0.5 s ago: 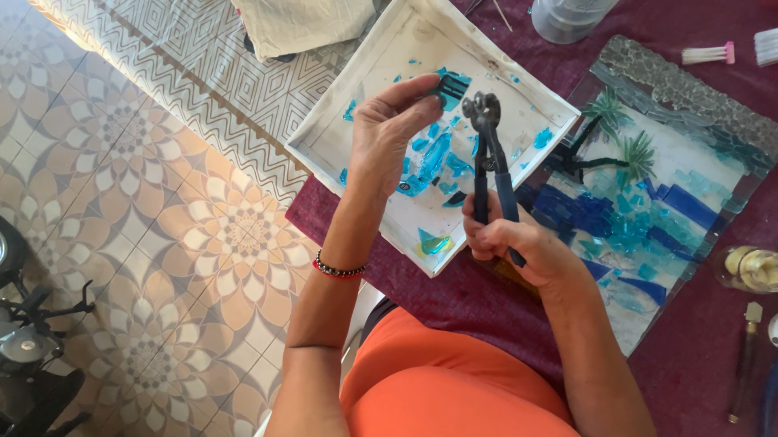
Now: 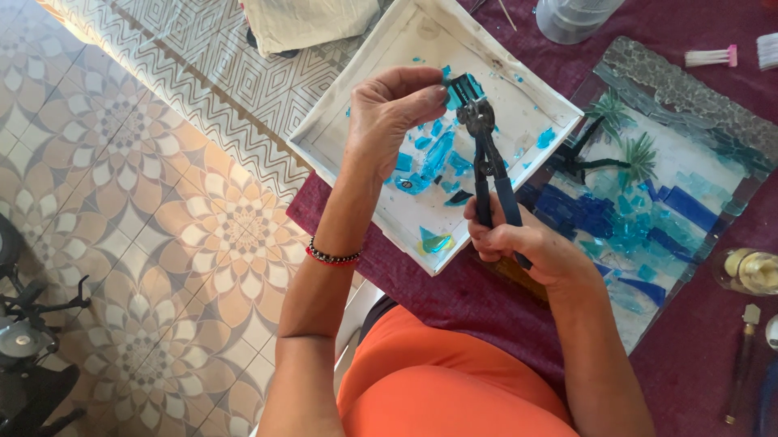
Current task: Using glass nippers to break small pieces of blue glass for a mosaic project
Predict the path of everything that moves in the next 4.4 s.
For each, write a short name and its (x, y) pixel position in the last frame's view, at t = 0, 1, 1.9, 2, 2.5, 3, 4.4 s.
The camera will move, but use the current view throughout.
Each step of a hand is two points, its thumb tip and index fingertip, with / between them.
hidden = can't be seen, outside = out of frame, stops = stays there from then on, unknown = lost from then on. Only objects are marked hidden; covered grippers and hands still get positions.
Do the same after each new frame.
small blue glass piece with dark stripes: (463, 90) (451, 103) (452, 114) (452, 114) stops
left hand: (443, 90)/(441, 75) (446, 103)/(443, 86) (452, 100)/(450, 94) (452, 98)/(452, 94) stops

